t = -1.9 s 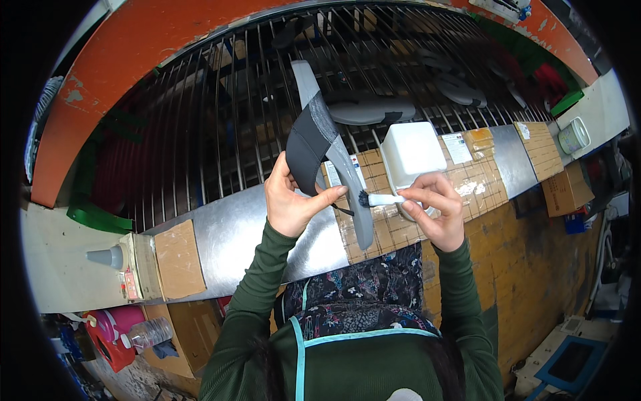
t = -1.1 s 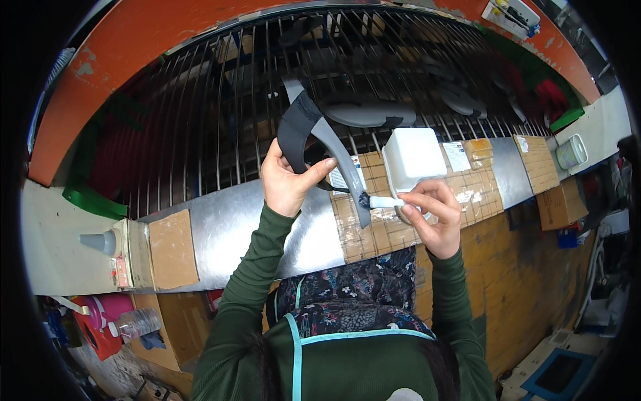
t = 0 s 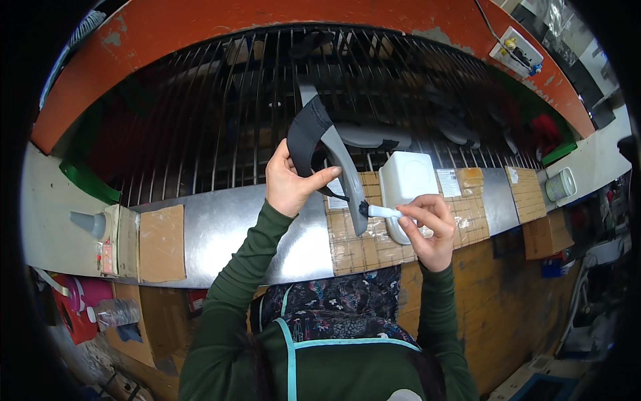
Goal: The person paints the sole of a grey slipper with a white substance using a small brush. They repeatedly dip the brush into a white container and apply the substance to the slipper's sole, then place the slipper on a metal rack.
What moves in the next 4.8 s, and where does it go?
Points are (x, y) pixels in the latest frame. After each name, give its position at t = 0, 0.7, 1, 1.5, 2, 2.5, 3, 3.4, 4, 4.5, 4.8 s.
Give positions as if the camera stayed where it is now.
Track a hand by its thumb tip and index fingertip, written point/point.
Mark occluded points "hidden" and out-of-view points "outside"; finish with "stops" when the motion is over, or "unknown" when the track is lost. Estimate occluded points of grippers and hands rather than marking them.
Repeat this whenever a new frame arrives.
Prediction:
grey slipper with black strap: (330, 150) (308, 170) (300, 170) (288, 175) (278, 180) (178, 253) (259, 200) (295, 182) (328, 184) (366, 204) (368, 207)
small white brush: (389, 213) (393, 196) (388, 178) (381, 159) (375, 161) (313, 232) (315, 249) (319, 257) (316, 262) (338, 222) (335, 218)
left hand: (334, 169)/(317, 143) (332, 154)/(328, 148) (328, 144)/(330, 145) (319, 135)/(334, 142) (307, 140)/(325, 146) (248, 190)/(267, 175) (268, 201)/(285, 179) (269, 198)/(285, 170) (271, 216)/(288, 184) (284, 214)/(301, 191) (286, 216)/(303, 197)
right hand: (398, 220)/(400, 207) (402, 205)/(404, 192) (400, 188)/(401, 173) (394, 166)/(392, 150) (391, 163)/(386, 149) (327, 236)/(321, 222) (326, 250)/(321, 237) (328, 261)/(327, 246) (328, 263)/(325, 250) (350, 232)/(352, 218) (359, 217)/(361, 204)

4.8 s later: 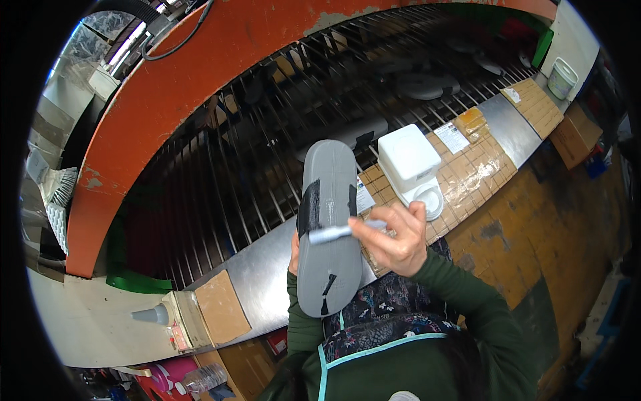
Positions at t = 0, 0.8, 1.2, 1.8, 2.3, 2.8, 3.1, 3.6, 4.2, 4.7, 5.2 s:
grey slipper with black strap: (329, 227) (314, 220) (205, 215) (199, 224) (192, 226) stops
small white brush: (345, 231) (345, 221) (399, 225) (395, 231) (390, 227) (411, 235) (447, 205) (456, 198) stops
grey slipper with black strap: (349, 136) (349, 136) (349, 136) (349, 136) (349, 136) (295, 177) (308, 248) (307, 252) stops
left hand: (306, 245)/(317, 220) (297, 248)/(308, 230) (203, 220)/(208, 211) (199, 231)/(203, 227) (264, 184)/(269, 183) (312, 205)/(305, 185) (360, 277)/(349, 254) (309, 272)/(286, 250) (340, 74)/(341, 87) (322, 38)/(316, 35) (282, 103)/(283, 97)
right hand: (364, 221)/(357, 209) (361, 223)/(356, 213) (406, 224)/(398, 223) (400, 233)/(389, 233) (392, 230)/(382, 231) (414, 237)/(402, 242) (451, 210)/(449, 205) (490, 169)/(493, 157) (507, 139)/(510, 131) stops

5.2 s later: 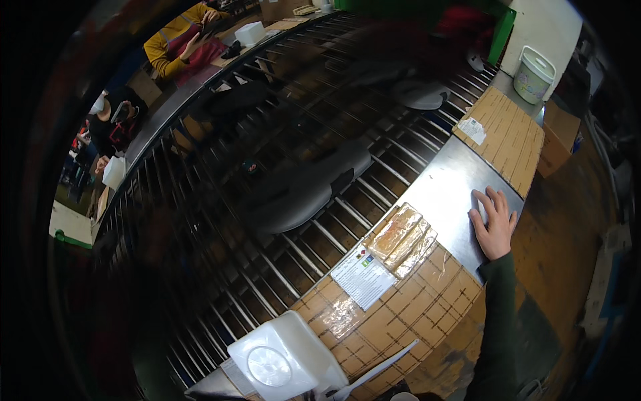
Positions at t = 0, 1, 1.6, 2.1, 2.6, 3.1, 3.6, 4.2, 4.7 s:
small white brush: (377, 370) (377, 370) (377, 370) (377, 370) (377, 370) (363, 367) (365, 358) (371, 369) (362, 368)
grey slipper with black strap: (234, 400) (234, 400) (234, 400) (234, 400) (233, 399) outside outside outside outside
grey slipper with black strap: (379, 72) hidden (387, 177) (291, 133) hidden hidden hidden hidden hidden
left hand: (164, 221)/(166, 209) outside outside outside outside outside outside outside outside/(217, 399)
right hand: (472, 212)/(478, 197) (369, 46)/(375, 39) (453, 219)/(440, 194) (258, 107)/(262, 105) (352, 390)/(332, 353) (364, 376)/(351, 362) (366, 358)/(362, 352) (368, 370)/(367, 366) (371, 369)/(366, 368)

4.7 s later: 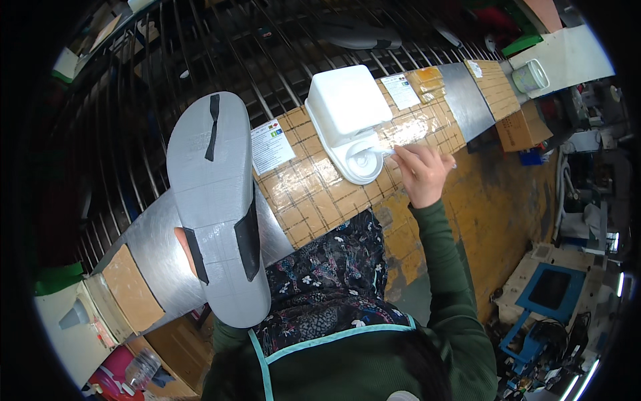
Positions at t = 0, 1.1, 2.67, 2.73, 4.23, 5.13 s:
small white brush: (393, 152) (392, 166) (298, 142) (299, 138) (326, 114) (315, 131)
grey slipper with black strap: (218, 209) (249, 200) (271, 197) (271, 196) (273, 198) (261, 195)
left hand: (176, 235)/(203, 202) (193, 223)/(233, 183) (253, 263)/(267, 179) (258, 267)/(269, 180) (263, 257)/(278, 186) (240, 235)/(256, 164)
right hand: (397, 157)/(398, 150) (391, 170)/(392, 167) (315, 158)/(311, 140) (316, 151)/(311, 134) (346, 119)/(342, 103) (336, 128)/(330, 115)

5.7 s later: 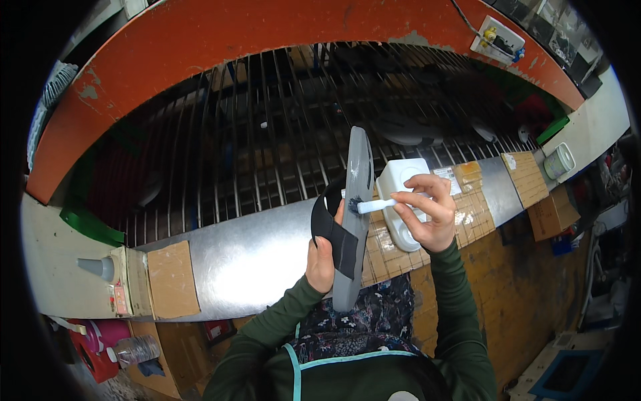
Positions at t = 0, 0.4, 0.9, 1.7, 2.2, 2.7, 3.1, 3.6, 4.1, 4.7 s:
small white brush: (383, 204) (377, 209) (376, 220) (371, 233) (371, 245) (371, 220) (372, 224) (369, 232) (367, 240) (384, 214)
grey slipper with black strap: (349, 221) (345, 217) (348, 217) (343, 221) (332, 211) (334, 218) (339, 219) (338, 215) (334, 207) (345, 211)
left hand: (332, 243)/(343, 207) (307, 229)/(338, 191) (302, 218)/(341, 188) (293, 213)/(343, 202) (297, 211)/(316, 176) (307, 221)/(324, 186) (314, 221)/(331, 188) (308, 216)/(329, 180) (301, 206)/(323, 171) (307, 215)/(339, 181)
right hand: (397, 206)/(396, 195) (393, 211)/(392, 199) (390, 215)/(390, 203) (388, 228)/(386, 217) (380, 251)/(379, 241) (382, 230)/(384, 216) (381, 233)/(382, 220) (380, 241)/(381, 228) (379, 247)/(378, 235) (396, 222)/(400, 209)

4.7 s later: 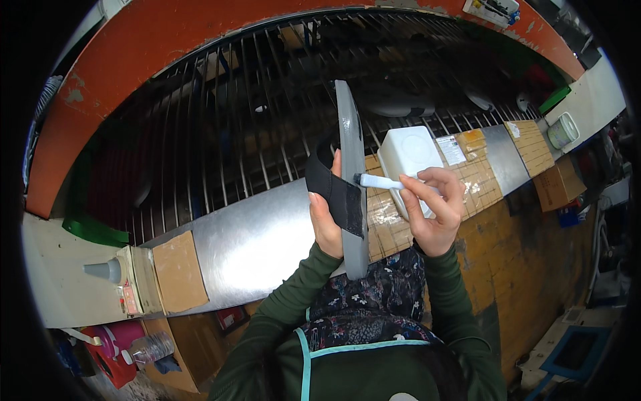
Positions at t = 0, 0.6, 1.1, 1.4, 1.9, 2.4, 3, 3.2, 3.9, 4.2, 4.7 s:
small white brush: (387, 183) (381, 198) (370, 230) (369, 204) (375, 198) (383, 187) (399, 235) (397, 232) (385, 220) (384, 216) (381, 213)
grey slipper with black strap: (347, 182) (346, 180) (343, 176) (352, 180) (350, 182) (340, 186) (322, 182) (323, 183) (322, 185) (317, 180) (323, 180)
left hand: (306, 189)/(337, 153) (312, 184)/(335, 148) (295, 173)/(329, 141) (299, 175)/(341, 156) (293, 180)/(348, 168) (293, 189)/(323, 161) (351, 225)/(303, 147) (354, 227)/(317, 159) (355, 246)/(320, 166) stops
right hand: (400, 191)/(403, 176) (395, 205)/(394, 191) (385, 228)/(382, 214) (385, 214)/(385, 198) (395, 207)/(392, 193) (392, 196)/(390, 185) (410, 241)/(406, 231) (409, 238)/(405, 228) (402, 228)/(400, 216) (399, 227)/(398, 214) (399, 225)/(399, 211)

